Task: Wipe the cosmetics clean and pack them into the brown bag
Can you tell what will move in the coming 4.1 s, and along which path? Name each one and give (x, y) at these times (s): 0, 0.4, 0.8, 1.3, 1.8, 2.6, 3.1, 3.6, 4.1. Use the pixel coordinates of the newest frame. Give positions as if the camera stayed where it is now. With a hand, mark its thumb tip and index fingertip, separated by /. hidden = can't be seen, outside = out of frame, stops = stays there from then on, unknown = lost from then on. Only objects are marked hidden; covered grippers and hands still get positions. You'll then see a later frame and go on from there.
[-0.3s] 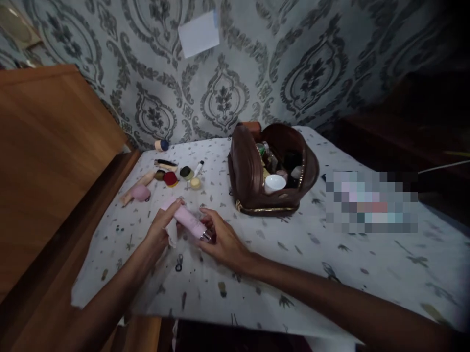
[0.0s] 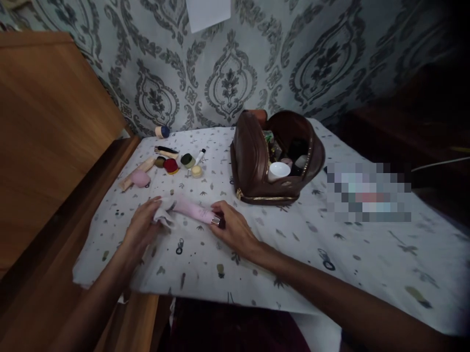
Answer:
pink cosmetic tube: (197, 212) (196, 212) (201, 213) (197, 208) (203, 210) (210, 206) (207, 202) (207, 207) (209, 210)
white wet wipe: (164, 214) (213, 214) (178, 208) (205, 212) (195, 210) (195, 200) (188, 195) (197, 197) (195, 192)
left hand: (164, 201)/(163, 196) (203, 233)/(222, 215) (174, 209)/(183, 201) (198, 227)/(213, 214) (190, 218)/(201, 204) (194, 201)/(200, 190) (188, 195)/(193, 186) (193, 200)/(205, 191) (196, 203)/(202, 196)
right hand: (212, 224)/(210, 210) (216, 226)/(214, 195) (214, 224)/(213, 201) (214, 221)/(215, 214) (215, 217)/(216, 215) (220, 215)/(217, 206) (221, 211)/(222, 213) (217, 217)/(214, 214) (215, 219)/(212, 211)

